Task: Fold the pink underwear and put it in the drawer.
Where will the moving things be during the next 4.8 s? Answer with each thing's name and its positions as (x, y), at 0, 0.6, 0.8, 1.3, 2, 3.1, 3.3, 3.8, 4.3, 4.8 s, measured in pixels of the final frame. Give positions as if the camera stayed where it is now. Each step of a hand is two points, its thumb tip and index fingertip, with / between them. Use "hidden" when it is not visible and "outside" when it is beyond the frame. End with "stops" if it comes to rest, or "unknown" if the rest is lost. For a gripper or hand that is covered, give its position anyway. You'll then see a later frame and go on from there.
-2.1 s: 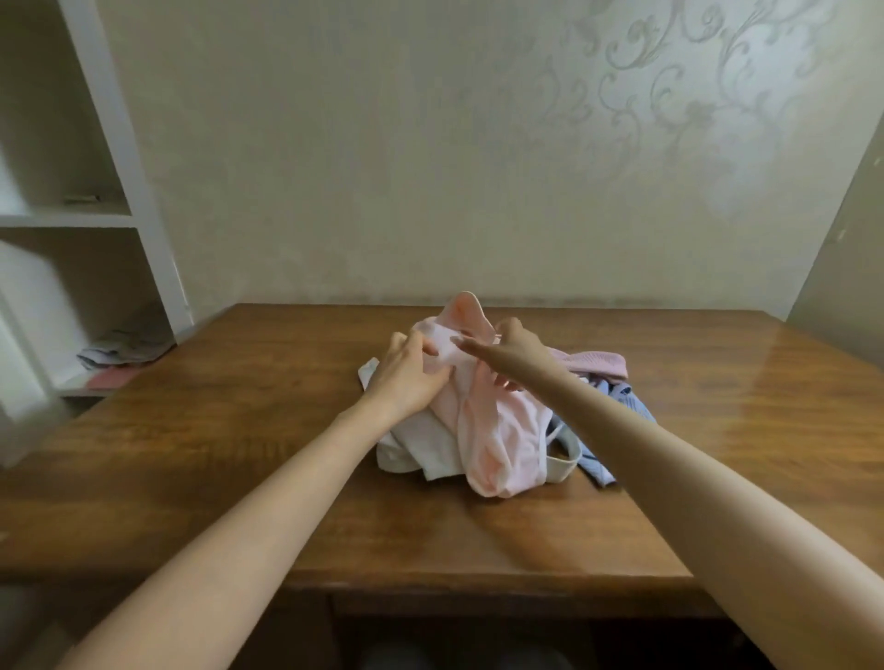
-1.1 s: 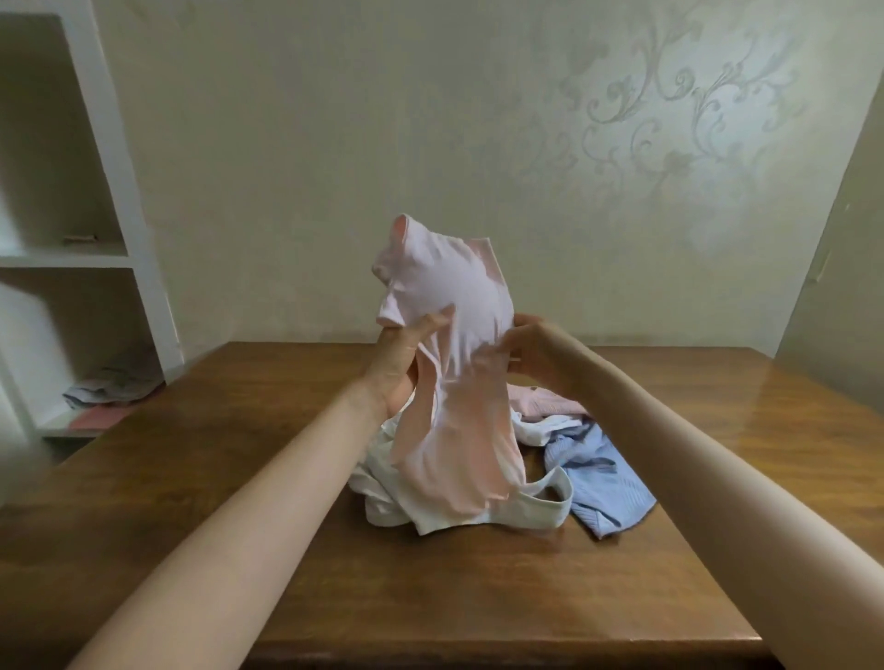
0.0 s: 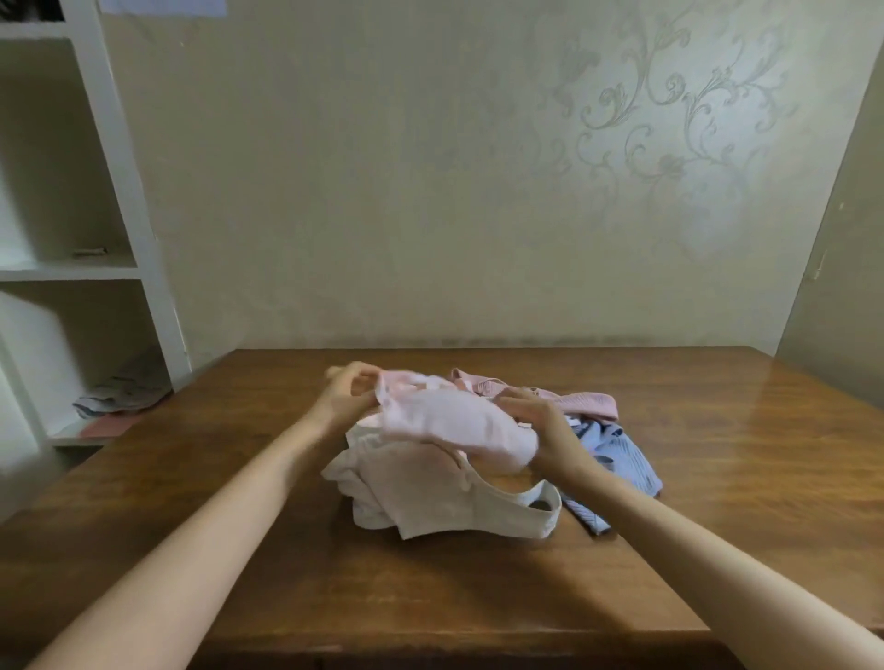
pale pink sports bra: (449, 417) (368, 499) (369, 478) (389, 489) (409, 477) (469, 423) (468, 386) (473, 437) (476, 482) (454, 478)
left hand: (380, 396)/(388, 388) (360, 429)/(377, 417) (382, 413)/(398, 400) (405, 406)/(404, 408) (434, 406)/(433, 395) (336, 426)/(358, 410) (297, 389)/(328, 366) (354, 447)/(382, 455) (408, 370)/(392, 403) (410, 388)/(410, 355)
right hand: (487, 435)/(487, 433) (484, 407)/(468, 401) (487, 381)/(500, 381) (540, 428)/(555, 437) (551, 380)/(540, 365) (592, 412)/(591, 407) (619, 383)/(598, 369) (613, 441)/(602, 448) (522, 418)/(525, 411) (467, 390)/(462, 383)

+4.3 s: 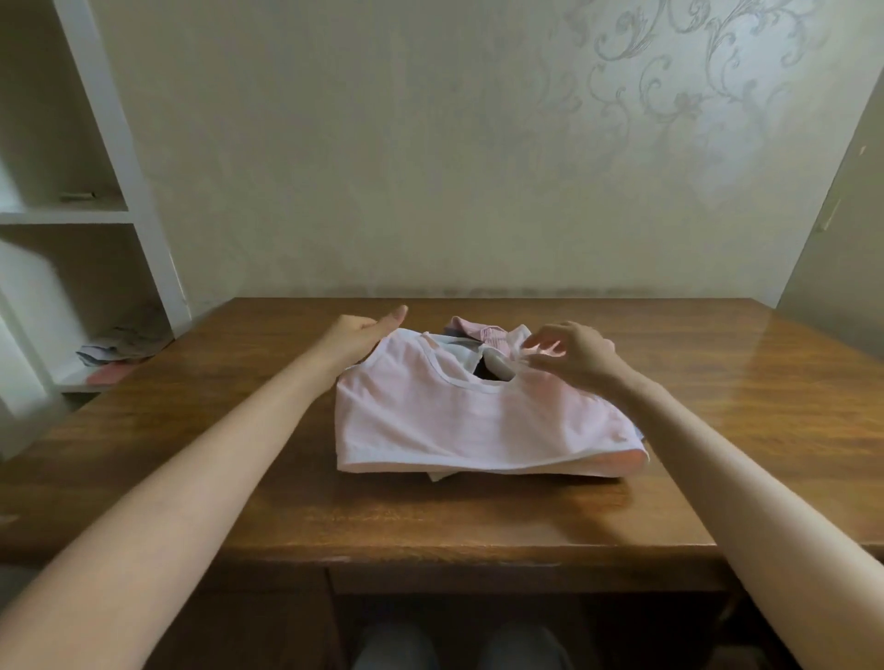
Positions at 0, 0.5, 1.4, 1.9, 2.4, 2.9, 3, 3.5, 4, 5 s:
pale pink sports bra: (477, 419) (456, 414) (460, 403) (488, 408) (500, 413) (504, 417) (512, 408) (490, 284) (558, 309) (531, 392)
left hand: (411, 309)/(395, 343) (413, 327)/(412, 295) (404, 297)/(389, 272) (377, 383)/(359, 369) (386, 383)/(389, 368) (395, 366)/(368, 327) (395, 321)/(389, 295) (556, 316)/(603, 252) (454, 263)/(487, 333) (465, 295)/(464, 290)
right hand: (524, 359)/(526, 353) (470, 329)/(465, 322) (479, 329)/(487, 311) (595, 417)/(607, 411) (615, 409)/(620, 416) (614, 419)/(631, 395) (627, 367)/(642, 345) (575, 265)/(559, 270) (625, 311)/(601, 276) (575, 353)/(572, 348)

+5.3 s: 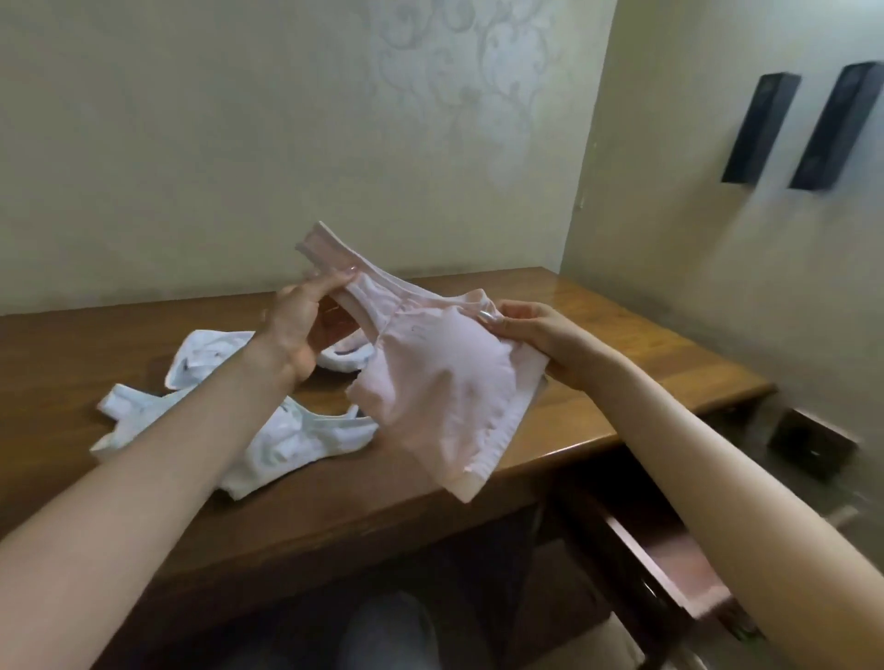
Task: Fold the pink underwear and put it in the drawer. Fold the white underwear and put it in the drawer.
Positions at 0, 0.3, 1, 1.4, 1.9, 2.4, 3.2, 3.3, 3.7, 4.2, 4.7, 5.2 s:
pale pink sports bra: (442, 380) (672, 441) (744, 582) (793, 661) (776, 667) outside hidden hidden hidden hidden hidden hidden
white sports bra with mint trim: (269, 442) (269, 442) (269, 442) (269, 442) (269, 442) (269, 442) (269, 442) (269, 442) (275, 441) (266, 384) (308, 404) (297, 432)
left hand: (356, 274)/(358, 279) (577, 330)/(567, 329) (687, 474)/(686, 472) (685, 520)/(674, 526) (718, 584)/(721, 565) (772, 616)/(740, 622) (322, 325)/(320, 323) (275, 346)/(268, 343) (226, 420)/(220, 406) (171, 340)/(189, 305) (165, 395)/(178, 393) (227, 394)/(226, 357)
right hand: (481, 326)/(474, 336) (706, 390)/(705, 402) (761, 559)/(751, 567) (825, 651)/(803, 655) (798, 640)/(760, 594) (748, 613)/(739, 583) (405, 333)/(407, 326) (349, 355)/(354, 350) (276, 398)/(290, 385) (277, 292)/(284, 306) (343, 296)/(344, 308) (323, 331)/(312, 337)

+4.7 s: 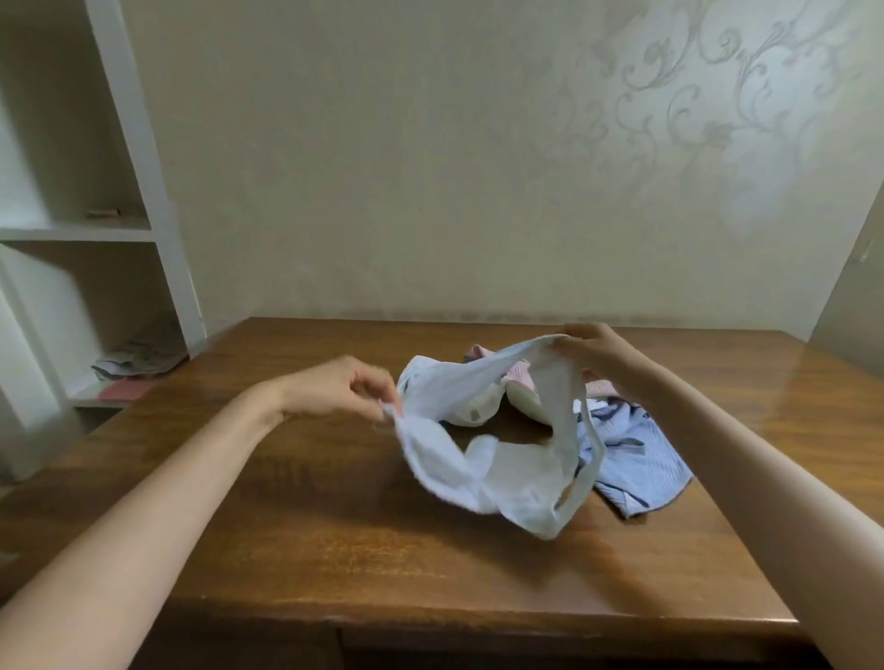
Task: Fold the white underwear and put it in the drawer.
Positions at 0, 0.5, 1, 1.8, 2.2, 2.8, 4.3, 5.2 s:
white sports bra with mint trim: (497, 449) (480, 473) (498, 431) (531, 454) (509, 307) (497, 419) (497, 449) (507, 444)
left hand: (393, 421)/(402, 420) (434, 426)/(432, 388) (355, 366)/(340, 363) (517, 415)/(533, 399) (387, 285)/(389, 266) (418, 412)/(392, 438) (426, 399)/(398, 391) (447, 357)/(452, 322)
right hand: (549, 345)/(546, 356) (529, 380)/(515, 383) (587, 344)/(572, 350) (586, 361)/(596, 360) (631, 283)/(638, 289) (607, 421)/(601, 434) (538, 373)/(556, 398) (562, 326)/(534, 358)

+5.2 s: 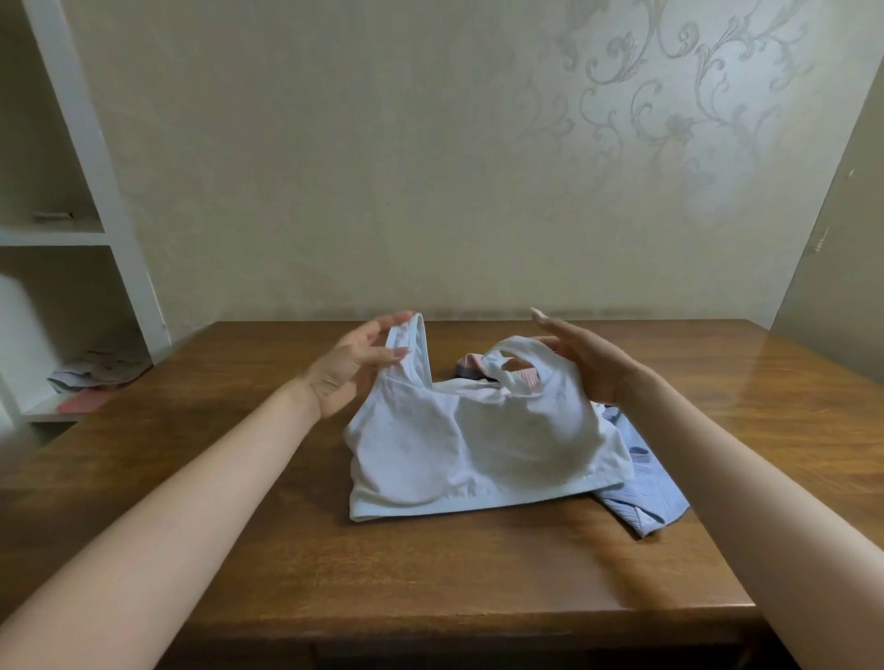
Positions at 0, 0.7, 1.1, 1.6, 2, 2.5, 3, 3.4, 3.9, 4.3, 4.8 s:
white sports bra with mint trim: (477, 442) (479, 422) (481, 431) (479, 425) (467, 405) (472, 367) (439, 324) (456, 412) (437, 410) stops
left hand: (413, 357)/(419, 321) (394, 312)/(386, 267) (365, 419)/(316, 430) (378, 416)/(373, 400) (352, 395)/(368, 382) (496, 442)/(436, 353) (397, 277)/(425, 305) (424, 382)/(374, 370) (419, 387)/(410, 395) (404, 380)/(386, 357) (379, 375)/(372, 361)
right hand: (529, 321)/(503, 355) (542, 312)/(545, 275) (576, 399)/(608, 421) (581, 398)/(590, 392) (576, 392)/(590, 395) (538, 317)/(512, 284) (515, 236)/(483, 211) (465, 317)/(463, 311) (437, 294)/(431, 299) (443, 286)/(435, 293) (446, 272)/(441, 283)

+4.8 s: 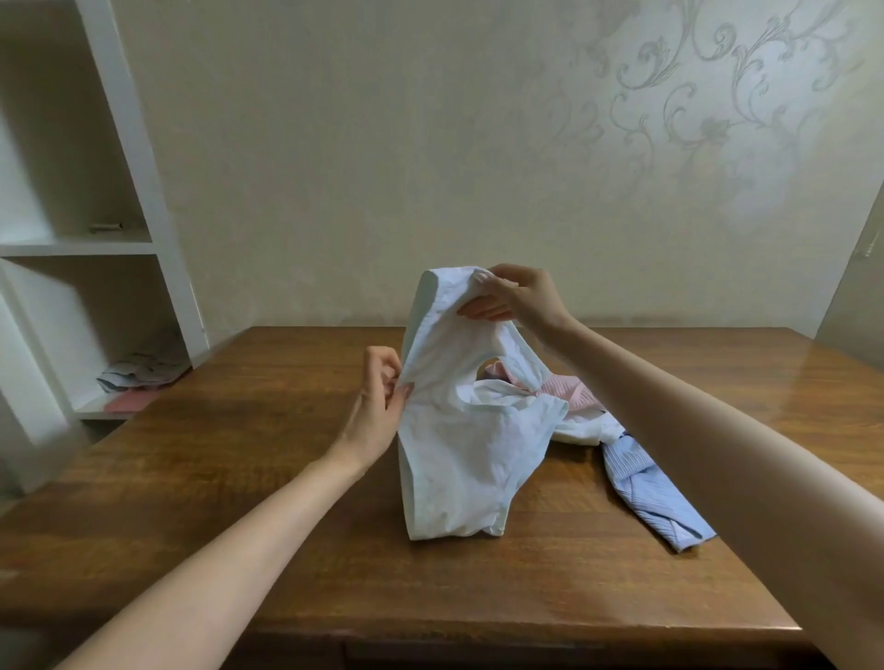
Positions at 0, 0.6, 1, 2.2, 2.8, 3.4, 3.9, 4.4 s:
white sports bra with mint trim: (467, 412) (433, 429) (433, 422) (474, 337) (870, 506) outside outside outside
left hand: (409, 380)/(403, 366) (376, 385)/(401, 383) (405, 380)/(411, 373) (554, 408)/(568, 351) (699, 409)/(688, 419) outside outside outside
right hand: (476, 279)/(471, 290) (469, 482)/(466, 478) (467, 480)/(462, 483) (519, 313)/(493, 314) (822, 404)/(784, 405) outside outside outside

